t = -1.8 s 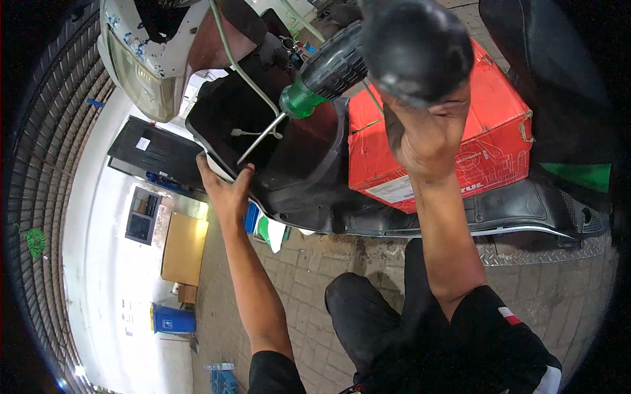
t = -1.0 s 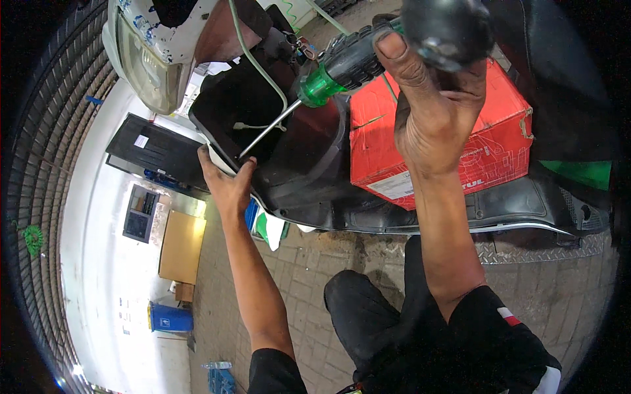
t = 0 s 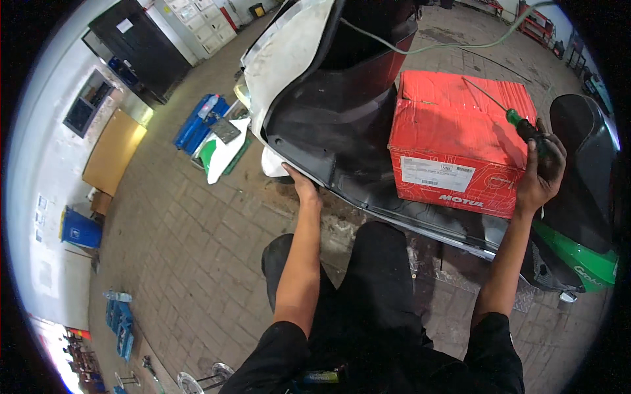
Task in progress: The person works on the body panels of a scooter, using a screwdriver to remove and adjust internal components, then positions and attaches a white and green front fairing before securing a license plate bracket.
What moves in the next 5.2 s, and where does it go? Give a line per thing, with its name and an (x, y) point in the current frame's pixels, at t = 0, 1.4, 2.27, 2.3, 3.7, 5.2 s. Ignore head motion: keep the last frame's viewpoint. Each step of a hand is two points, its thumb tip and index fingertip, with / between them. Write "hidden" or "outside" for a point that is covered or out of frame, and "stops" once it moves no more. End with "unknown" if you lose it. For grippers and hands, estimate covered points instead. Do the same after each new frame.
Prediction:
green and black screwdriver: (516, 119) (519, 111) (527, 112) (527, 110) (496, 119) hidden
left hand: (281, 164)/(297, 159) (382, 199)/(395, 188) (388, 203)/(403, 196) (388, 203)/(403, 195) (339, 203)/(347, 191) (370, 209)/(379, 203)
right hand: (535, 143)/(548, 139) (525, 119)/(535, 106) (531, 120)/(542, 108) (530, 119)/(541, 106) (499, 126)/(508, 113) (559, 112)/(556, 95)

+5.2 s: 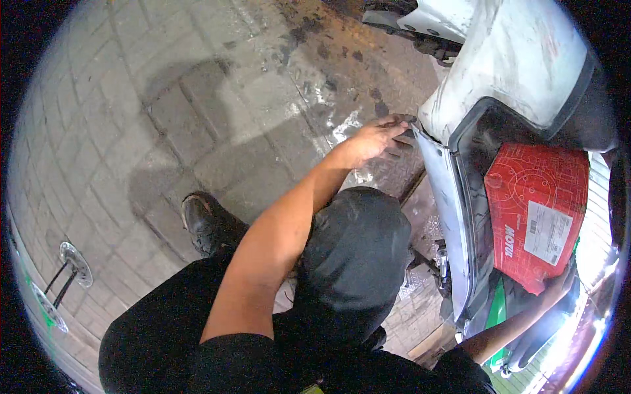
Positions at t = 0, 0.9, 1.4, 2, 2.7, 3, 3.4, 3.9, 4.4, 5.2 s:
left hand: (406, 128)/(407, 123) (413, 129)/(409, 120) (420, 129)/(417, 122) (412, 137)/(418, 108) (418, 104)/(440, 95) (427, 92)/(445, 99) (465, 56)/(475, 69) (453, 64)/(452, 74) (443, 45)/(450, 81) outside/(500, 3)
right hand: (566, 265)/(571, 255) (565, 262)/(577, 254) (562, 263)/(573, 254) (561, 268)/(571, 255) (557, 278)/(566, 268) (556, 281)/(565, 271) (558, 279)/(563, 269) (557, 273)/(563, 266) stops

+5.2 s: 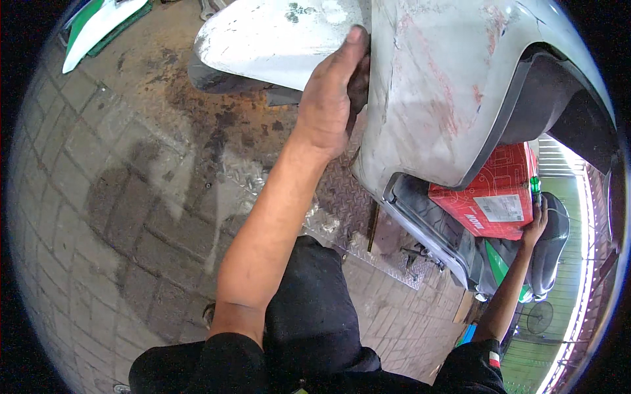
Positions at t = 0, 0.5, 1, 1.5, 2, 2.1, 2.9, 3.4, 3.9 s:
left hand: (343, 33)/(389, 44) (347, 70)/(374, 83) (360, 109)/(371, 109) (355, 131)/(355, 155) (361, 140)/(359, 153) (358, 140)/(355, 155) (359, 142)/(363, 147) (369, 146)/(367, 146) (430, 180)/(388, 93)

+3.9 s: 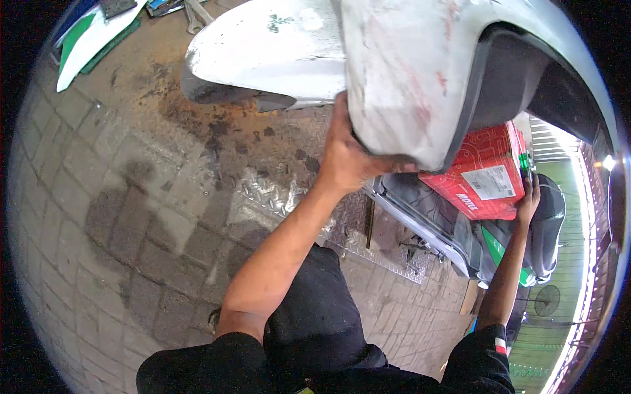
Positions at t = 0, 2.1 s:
left hand: (413, 168)/(368, 91) (362, 154)/(344, 84)

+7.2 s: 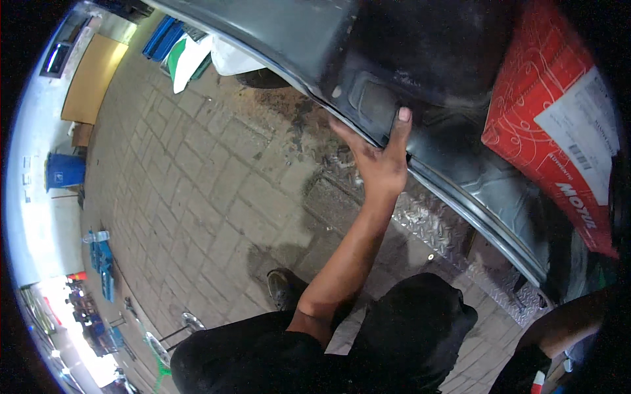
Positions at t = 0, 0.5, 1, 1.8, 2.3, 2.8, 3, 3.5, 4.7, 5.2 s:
green and black screwdriver: hidden hidden hidden hidden (284, 126) (179, 88) (221, 90) (206, 69) hidden hidden
white and green front fairing with black plate bracket: (187, 59) (187, 59) (187, 59) (187, 59) (187, 59) (187, 59) (187, 59) (187, 59) outside outside
left hand: (407, 112)/(335, 99) (426, 134)/(361, 108) (332, 146)/(321, 139) (196, 355)/(207, 352) (104, 316)/(117, 318) (43, 176)/(50, 181) (61, 137)/(67, 136) (57, 128)/(64, 121) unknown

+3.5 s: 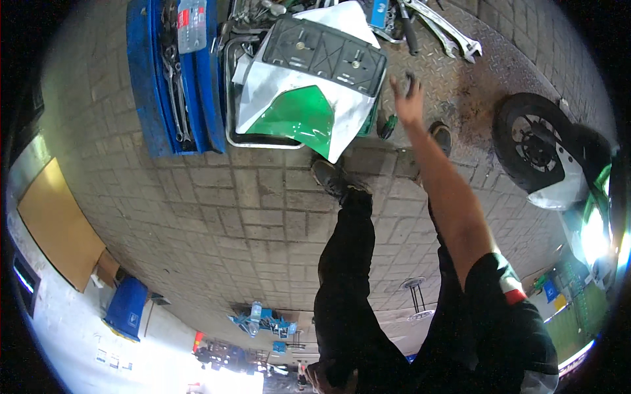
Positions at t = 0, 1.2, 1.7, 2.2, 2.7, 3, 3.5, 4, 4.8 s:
white and green front fairing with black plate bracket: (308, 87) (551, 23) (597, 151) (573, 151) (559, 176) (558, 195) (568, 181) (568, 159) (583, 153)

